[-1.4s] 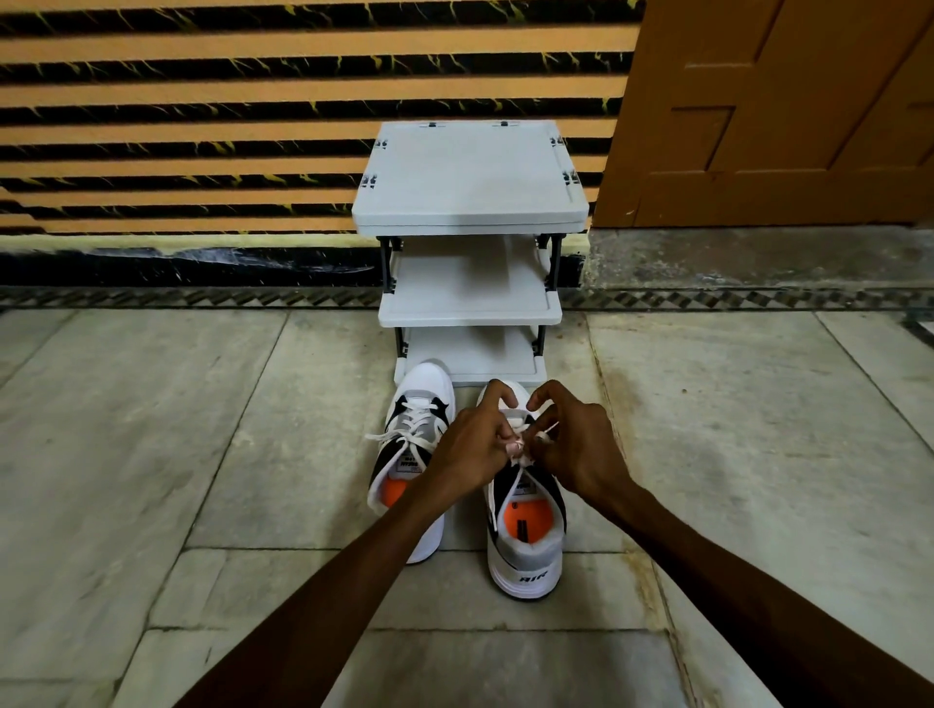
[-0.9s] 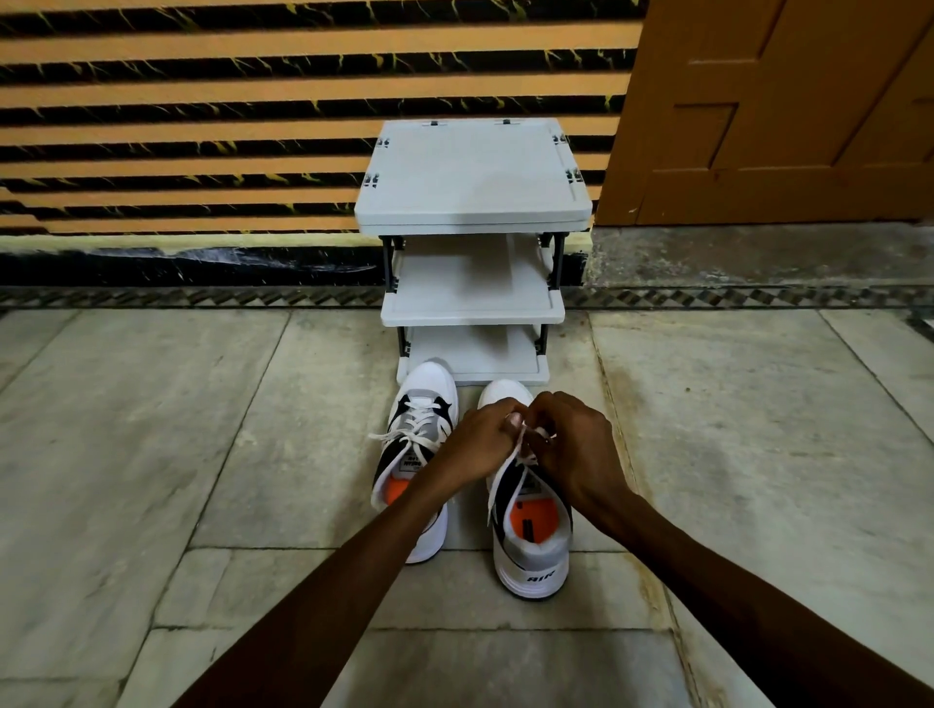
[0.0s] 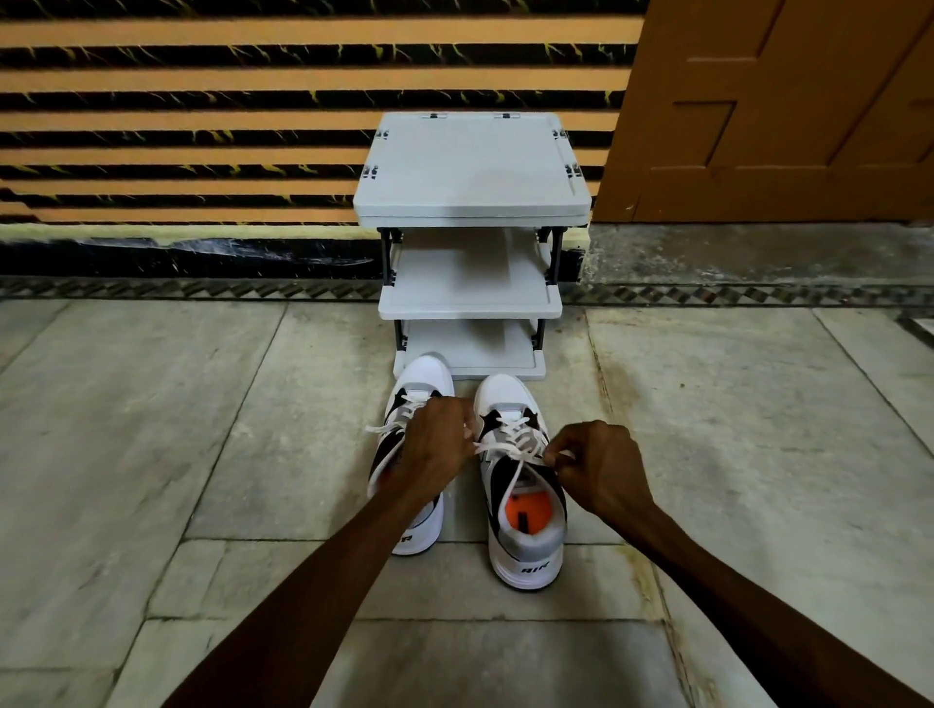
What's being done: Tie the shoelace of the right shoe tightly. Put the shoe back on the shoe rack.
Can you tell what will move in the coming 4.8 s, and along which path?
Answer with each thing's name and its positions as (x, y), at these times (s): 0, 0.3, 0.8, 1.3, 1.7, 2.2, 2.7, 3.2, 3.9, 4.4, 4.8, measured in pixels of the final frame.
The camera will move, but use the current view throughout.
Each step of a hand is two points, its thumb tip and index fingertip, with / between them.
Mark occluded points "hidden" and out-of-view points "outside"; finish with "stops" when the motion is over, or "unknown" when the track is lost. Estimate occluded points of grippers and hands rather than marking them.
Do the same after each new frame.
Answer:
white and black sneaker: (518, 479) (521, 480) (522, 480) (524, 480) (524, 483) (521, 485) (521, 483) (508, 468) (492, 452) (493, 425) (505, 197)
white and black sneaker: (409, 453) (409, 453) (409, 453) (409, 453) (409, 453) (409, 453) (409, 453) (409, 453) (415, 448) (398, 416) (326, 221)
left hand: (466, 439)/(473, 436) (474, 428)/(484, 427) (506, 413)/(500, 416) (506, 399)/(501, 433) (510, 445)/(502, 430) (494, 438)/(494, 425) (492, 443)/(492, 433) (474, 445)/(462, 444) (426, 518)/(426, 481) (424, 404)/(412, 353) (370, 154)/(357, 55)
right hand: (552, 460)/(544, 460) (551, 455)/(548, 454) (535, 410)/(525, 427) (538, 412)/(529, 450) (526, 431)/(531, 466) (527, 441)/(532, 469) (536, 459)/(541, 484) (496, 550)/(505, 509) (488, 527)/(483, 490) (455, 426)/(472, 376) (418, 145)/(488, 115)

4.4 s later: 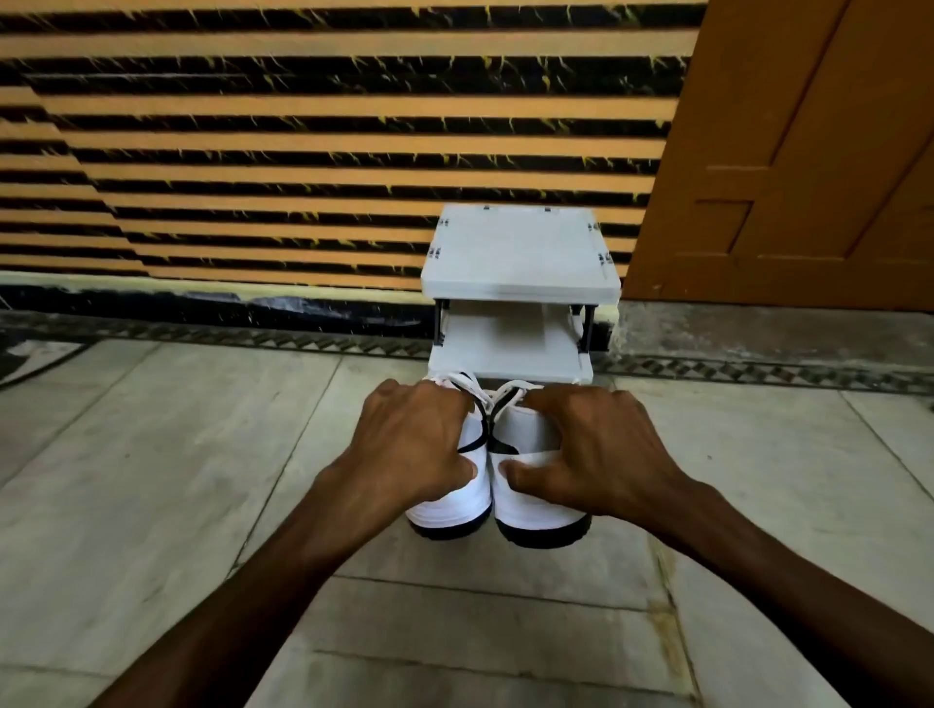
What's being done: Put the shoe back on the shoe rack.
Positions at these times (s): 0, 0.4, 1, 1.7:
white and black sneaker: (537, 464) (565, 297) (564, 218) (548, 213)
white and black sneaker: (451, 455) (430, 297) (489, 208) (482, 215)
left hand: (478, 445)/(469, 401) (478, 266)/(471, 204) (508, 212)/(507, 180) (507, 215)/(501, 184)
right hand: (506, 461)/(519, 423) (515, 267)/(554, 245) (533, 203)/(556, 175) (526, 224)/(545, 184)

